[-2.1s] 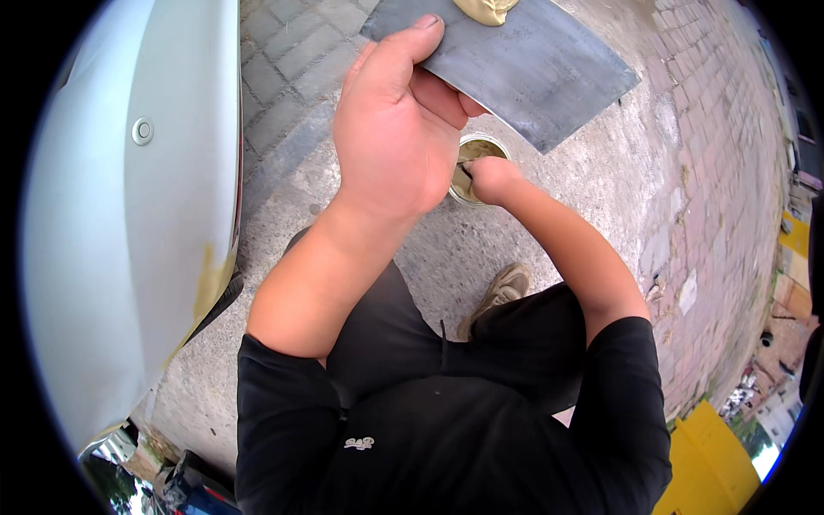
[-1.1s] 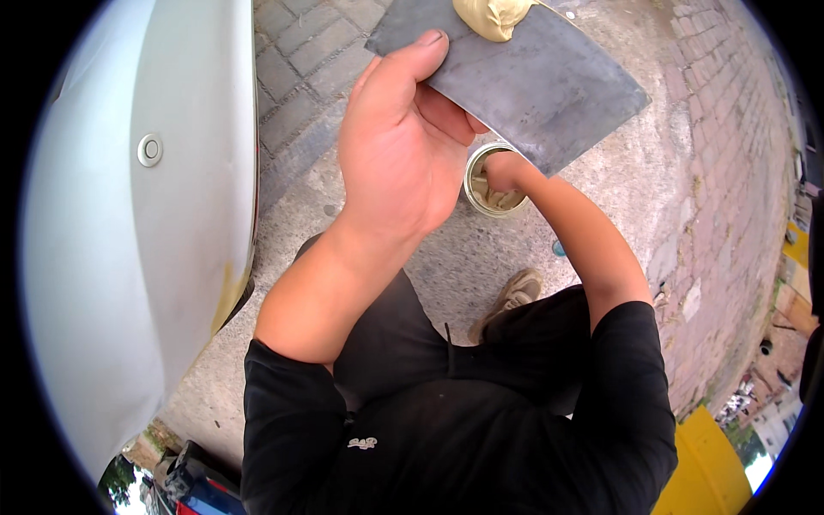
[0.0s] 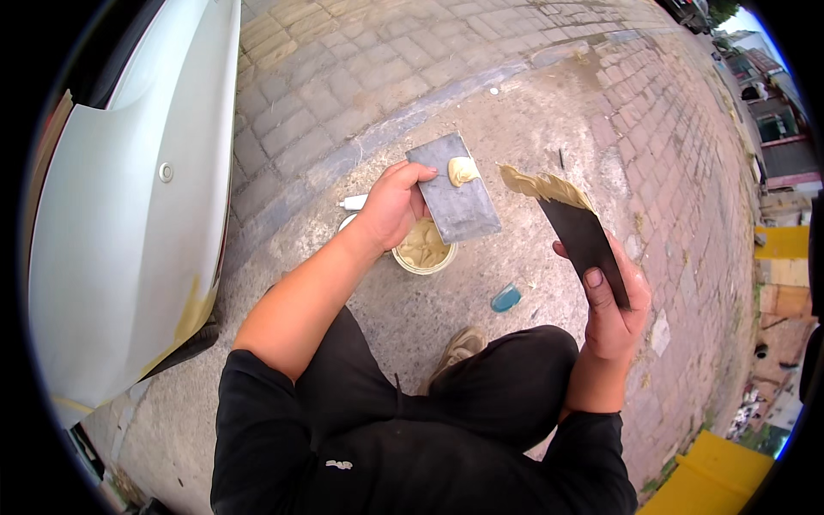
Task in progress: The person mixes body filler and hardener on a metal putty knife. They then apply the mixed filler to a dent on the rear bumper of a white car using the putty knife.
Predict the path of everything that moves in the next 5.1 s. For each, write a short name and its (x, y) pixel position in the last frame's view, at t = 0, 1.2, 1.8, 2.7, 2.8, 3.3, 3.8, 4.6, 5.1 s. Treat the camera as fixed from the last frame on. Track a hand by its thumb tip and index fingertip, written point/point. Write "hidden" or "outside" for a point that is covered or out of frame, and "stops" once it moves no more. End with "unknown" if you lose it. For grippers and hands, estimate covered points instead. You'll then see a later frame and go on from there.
large rectangular metal mixing blade: (455, 189) (461, 201) (458, 204) (485, 231) (492, 210) (438, 167) (431, 156) (503, 225) (488, 211)
metal putty scraper: (579, 238) (504, 251) (503, 256) (551, 225) (554, 222) (555, 181) (527, 190) (530, 212) (587, 197)
left hand: (429, 166)/(444, 164) (442, 208)/(474, 181) (441, 213)/(471, 185) (450, 207)/(483, 184) (453, 195)/(478, 170) (391, 166)/(414, 150) (390, 169)/(405, 164) (493, 249)/(502, 202) (463, 210)/(479, 192)
right hand: (585, 273)/(588, 229) (528, 308)/(526, 267) (526, 311)/(523, 268) (533, 268)/(529, 226) (559, 254)/(560, 215) (560, 213)/(559, 189) (536, 214)/(532, 181) (533, 215)/(518, 203) (593, 214)/(592, 186)

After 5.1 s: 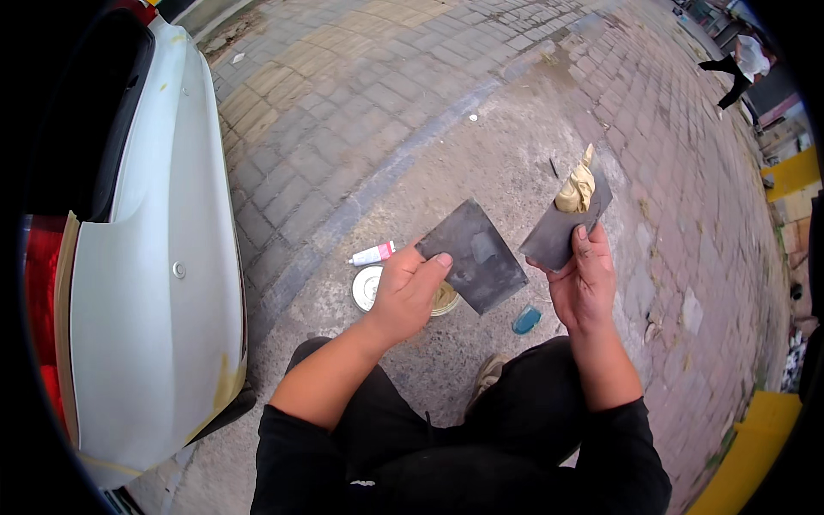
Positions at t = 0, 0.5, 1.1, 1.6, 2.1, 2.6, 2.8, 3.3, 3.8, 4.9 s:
large rectangular metal mixing blade: (472, 256) (477, 297) (456, 287) (495, 288) (494, 285) (519, 292) (525, 310) (503, 254) (492, 217) (534, 216)
metal putty scraper: (566, 219) (519, 325) (503, 242) (506, 241) (509, 241) (566, 227) (576, 245) (527, 215) (532, 191) (582, 199)
left hand: (448, 261)/(462, 239) (447, 277)/(468, 245) (404, 262)/(432, 235) (442, 267)/(481, 250) (446, 263)/(481, 245) (478, 272)/(504, 262) (493, 283)/(517, 279) (450, 243)/(483, 237) (420, 197)/(446, 193) (397, 274)/(345, 284)
right hand: (576, 234)/(570, 206) (487, 320)/(510, 282) (487, 274)/(485, 232) (493, 285)/(474, 262) (465, 300)/(459, 272) (551, 244)/(548, 228) (562, 241)/(550, 250) (521, 244)/(503, 235) (536, 227)/(527, 211) (577, 238)/(570, 217)

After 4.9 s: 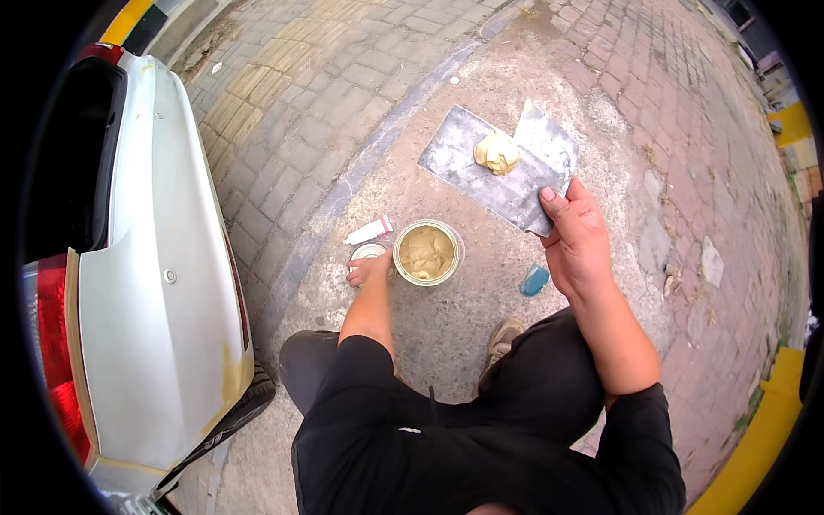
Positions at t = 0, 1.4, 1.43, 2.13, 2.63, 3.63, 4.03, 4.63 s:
large rectangular metal mixing blade: (492, 169) (455, 187) (454, 191) (430, 255) stops
metal putty scraper: (547, 142) (494, 158) (491, 164) (460, 251) stops
round metal can lid: (368, 256) (422, 244) stops
red and white hardener tube: (369, 230) (369, 230) (369, 230) (340, 228) (391, 229) (418, 277) stops
left hand: (389, 250)/(340, 268) (406, 221)/(389, 205) (396, 212)/(382, 203) (371, 236)/(360, 231) (381, 231)/(373, 226) (406, 252)/(398, 264) stops
right hand: (547, 188)/(539, 164) (496, 193)/(487, 182) (492, 198)/(483, 188) (448, 267)/(452, 267) (410, 235)/(401, 248) (410, 259)/(392, 273) stops

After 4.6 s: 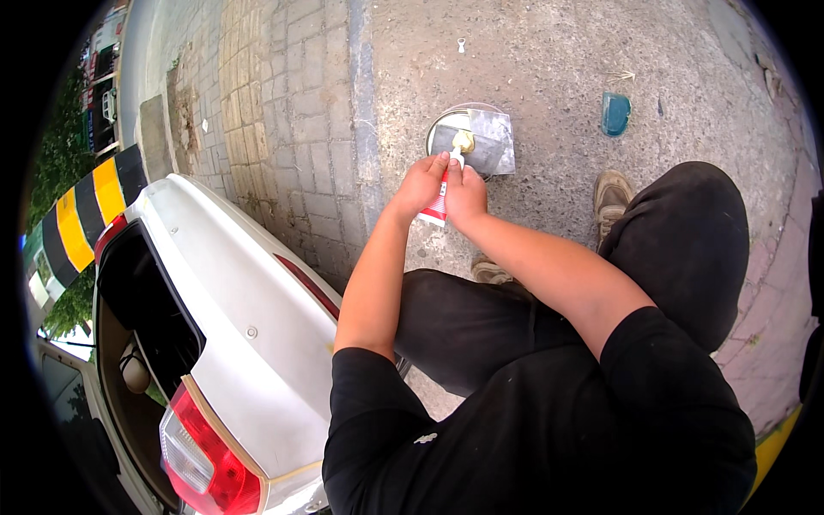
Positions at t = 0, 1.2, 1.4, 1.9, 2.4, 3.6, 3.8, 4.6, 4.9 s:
large rectangular metal mixing blade: (466, 145) (466, 145) (466, 145) (466, 145) (476, 141) outside outside hidden hidden
metal putty scraper: (497, 134) (497, 134) (497, 134) (497, 134) (507, 118) hidden hidden hidden hidden
red and white hardener tube: (439, 197) (438, 198) (438, 199) (422, 180) (410, 158) (443, 140) stops
teal plastic spreader: (615, 113) (615, 113) (615, 113) (615, 113) (615, 113) (619, 104) (629, 102) hidden hidden
left hand: (445, 155)/(453, 166) (446, 158)/(450, 169) (445, 157)/(450, 169) (422, 145)/(431, 164) (408, 120)/(423, 136) (629, 115)/(609, 97) (626, 85)/(619, 86) unknown
right hand: (454, 160)/(450, 175) (453, 162)/(450, 181) (451, 161)/(448, 181) (469, 154)/(479, 161) (507, 132)/(523, 127) unknown

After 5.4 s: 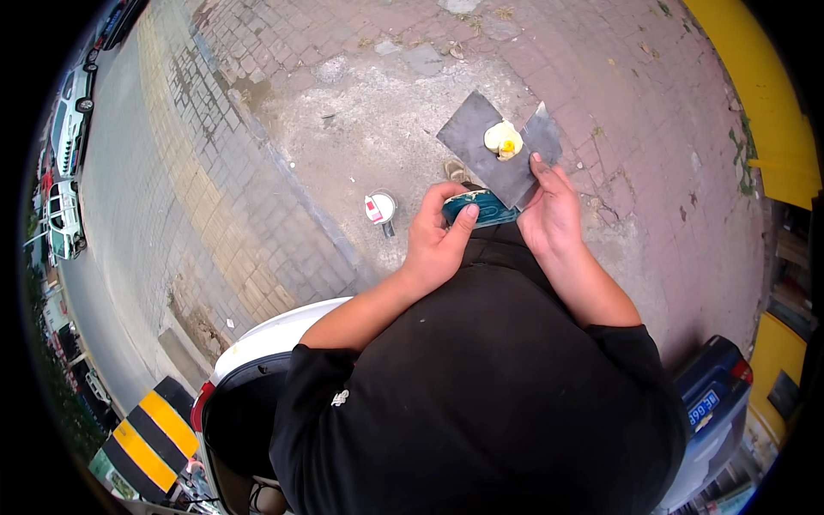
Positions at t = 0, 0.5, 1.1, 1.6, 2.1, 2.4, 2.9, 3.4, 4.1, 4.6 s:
large rectangular metal mixing blade: (492, 147) (533, 208) (651, 249) (647, 213) (631, 194) (635, 195) (627, 198) (552, 152) (457, 126) (437, 150)
metal putty scraper: (542, 136) (590, 205) (678, 253) (674, 222) (662, 198) (663, 200) (656, 204) (596, 148) hidden hidden
teal plastic spreader: (480, 209) (510, 268) (597, 283) (589, 252) (598, 265) (599, 277) (549, 276) (466, 277) (425, 254) (468, 287)
left hand: (474, 208)/(466, 190) (509, 272)/(502, 267) (601, 280)/(606, 269) (592, 263)/(593, 244) (604, 281)/(614, 235) (609, 294)/(624, 242) (569, 233)/(556, 256) (470, 232)/(459, 262) (382, 215)/(407, 206) (467, 291)/(458, 259)
right hand: (538, 159)/(534, 151) (578, 219)/(577, 203) (668, 264)/(667, 248) (665, 230)/(661, 211) (653, 207)/(647, 189) (655, 208)/(648, 189) (648, 212)/(639, 197) (587, 163)/(571, 151) (499, 115)/(477, 109) (465, 129)/(448, 128)

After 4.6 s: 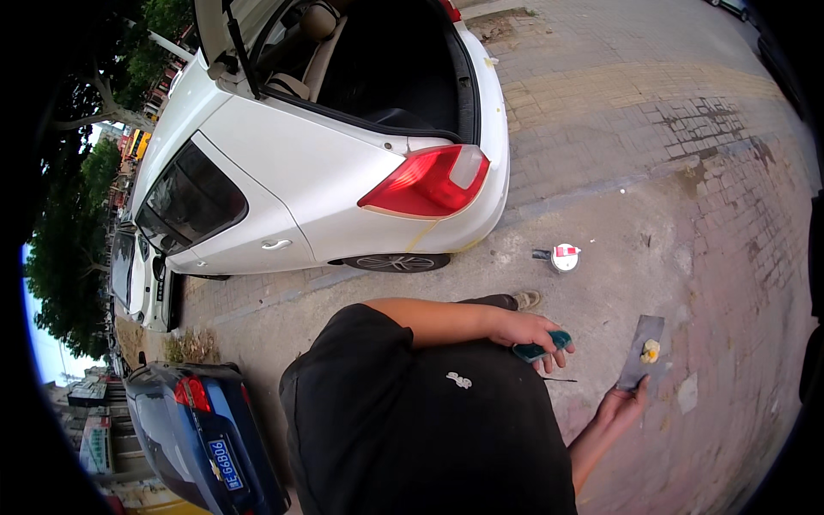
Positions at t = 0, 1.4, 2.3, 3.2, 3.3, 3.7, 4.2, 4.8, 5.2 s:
large rectangular metal mixing blade: (642, 353) (610, 262) (591, 294) (543, 383) (543, 381) (506, 319) (496, 301) (527, 288) (520, 266)
metal putty scraper: hidden hidden (611, 331) (559, 418) (554, 417) (529, 347) (523, 326) (557, 311) (557, 285)
teal plastic spreader: (541, 345) (415, 154) (470, 169) (464, 345) (454, 331) (401, 260) (402, 165) stops
left hand: (553, 350)/(570, 346) (413, 156)/(404, 157) (465, 157)/(472, 150) (456, 354)/(470, 351) (446, 345)/(466, 335) (404, 259)/(411, 241) (398, 175)/(400, 159) (400, 180)/(402, 168) (398, 181)/(400, 166)
right hand: (649, 378)/(649, 364) (623, 284)/(624, 276) (602, 330)/(612, 321) (547, 417)/(556, 409) (544, 416)/(556, 406) (516, 350)/(527, 339) (509, 332)/(521, 321) (546, 315)/(553, 302) (546, 289)/(550, 277)

